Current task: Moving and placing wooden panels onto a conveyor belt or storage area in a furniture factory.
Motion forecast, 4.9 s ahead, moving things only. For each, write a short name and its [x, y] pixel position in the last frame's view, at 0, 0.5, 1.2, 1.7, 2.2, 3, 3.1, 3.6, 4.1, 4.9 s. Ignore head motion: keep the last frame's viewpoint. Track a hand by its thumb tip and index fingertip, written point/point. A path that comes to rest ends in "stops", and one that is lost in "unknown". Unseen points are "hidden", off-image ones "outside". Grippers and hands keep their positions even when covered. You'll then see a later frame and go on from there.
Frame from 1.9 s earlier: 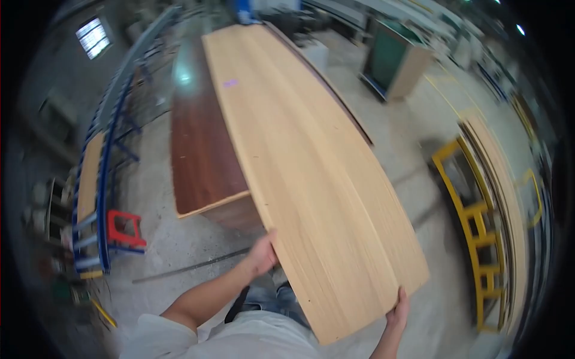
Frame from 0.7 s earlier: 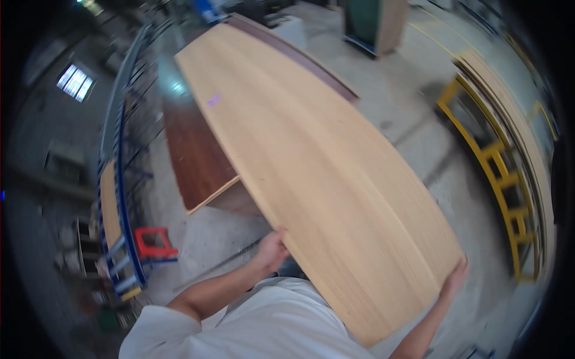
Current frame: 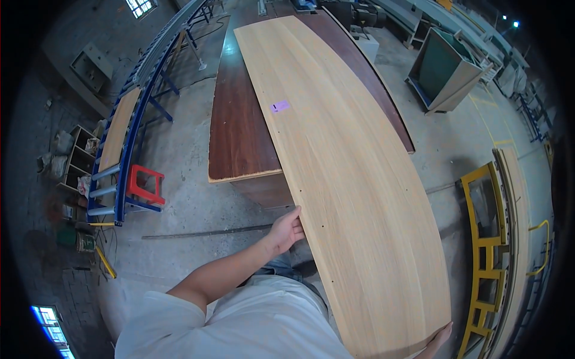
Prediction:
long light wood panel: [349, 171] [341, 159] [324, 152] [318, 161] [304, 160] [249, 178] [233, 180] [143, 113] [89, 95] [100, 62]
left hand: [300, 209]/[312, 214] [300, 187]/[310, 188] [273, 190]/[287, 191] [272, 195]/[285, 199] [258, 191]/[269, 196] [200, 217]/[219, 220] [189, 220]/[209, 222] [135, 182]/[157, 182] [96, 139]/[112, 124] [96, 107]/[103, 100]
right hand: [446, 330]/[445, 330] [450, 311]/[455, 317] [415, 199]/[417, 215] [414, 209]/[417, 226] [407, 221]/[414, 230] [379, 265]/[388, 273] [367, 270]/[379, 280] [186, 193]/[251, 242] [86, 27]/[97, 25] [98, 35]/[107, 29]

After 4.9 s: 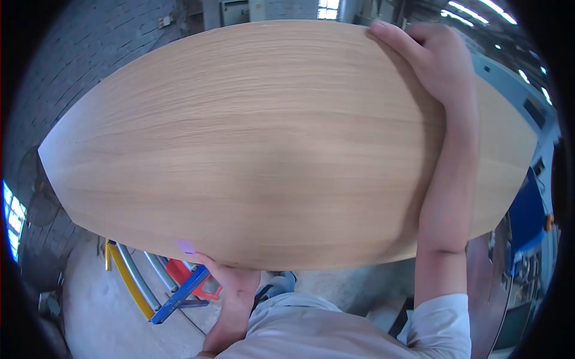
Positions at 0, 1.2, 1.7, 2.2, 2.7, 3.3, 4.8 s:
long light wood panel: [283, 148] [213, 158] [192, 178] [189, 176] [271, 119] [289, 110] [374, 152]
left hand: [193, 253]/[219, 223] [200, 227]/[211, 219] [194, 226]/[205, 220] [195, 226]/[204, 216] [191, 211]/[209, 202] [192, 169]/[211, 164] [283, 170]/[297, 169]
right hand: [370, 27]/[404, 54] [213, 103]/[227, 100] [212, 102]/[226, 100] [210, 95]/[225, 94] [190, 105]/[204, 103] [186, 106]/[201, 101] [462, 149]/[471, 162]

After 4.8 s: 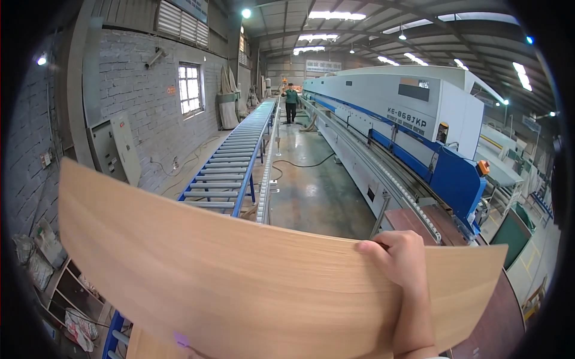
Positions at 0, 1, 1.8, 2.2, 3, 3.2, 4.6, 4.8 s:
long light wood panel: [265, 296] [377, 267] [398, 232] [375, 211] [324, 197] [322, 195] [324, 200] [321, 192]
left hand: [198, 337]/[210, 324] [320, 281]/[333, 284] [363, 239]/[369, 245] [343, 214]/[350, 220] [294, 194]/[300, 199] [292, 193]/[297, 198] [302, 206]/[305, 208] [300, 184]/[302, 187]
right hand: [359, 247]/[377, 246] [461, 272]/[465, 284] [464, 241]/[469, 253] [440, 211]/[446, 221] [372, 184]/[379, 191] [369, 183]/[375, 190] [399, 248]/[408, 247] [420, 287]/[412, 302]

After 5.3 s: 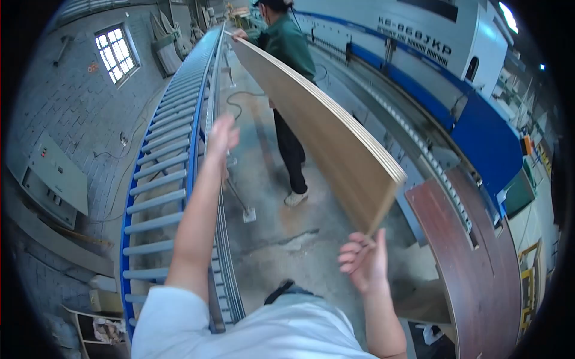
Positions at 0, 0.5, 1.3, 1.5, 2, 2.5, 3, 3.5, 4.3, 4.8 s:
long light wood panel: [319, 130] [312, 49] [312, 49] [312, 49] hidden hidden hidden hidden hidden hidden
left hand: [231, 117]/[229, 117] [217, 238]/[202, 220] [394, 282]/[410, 263] [406, 272]/[420, 253] [431, 256]/[441, 238] [443, 250]/[451, 234] [449, 228]/[445, 211] [447, 229]/[445, 212] [446, 222]/[443, 207] [445, 222]/[443, 207]
right hand: [382, 228]/[352, 237] [302, 262]/[298, 269] [423, 314]/[420, 314] [442, 316]/[443, 317] [450, 290]/[463, 289] [452, 283]/[463, 278] [462, 261]/[466, 256] [466, 253]/[466, 255] stops

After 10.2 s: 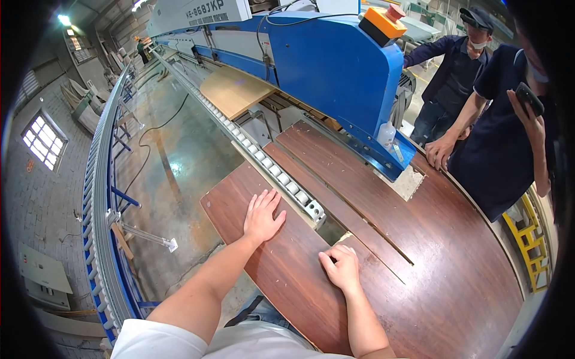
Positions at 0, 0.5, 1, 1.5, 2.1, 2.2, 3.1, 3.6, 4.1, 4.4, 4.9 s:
small wood panel with rounded corner: [235, 92] [235, 92] [235, 92] [235, 92] [235, 92] [235, 92] [235, 92] [235, 92] [235, 92] [367, 183] [396, 207]
right hand: [321, 255]/[325, 258] [320, 255]/[324, 259] [319, 257]/[323, 259] [299, 272]/[307, 276] [295, 276]/[304, 281] [295, 276]/[305, 281] [292, 274]/[303, 282] [290, 274]/[300, 281] [346, 260]/[346, 267] [407, 242]/[412, 242] [419, 290]/[415, 299]

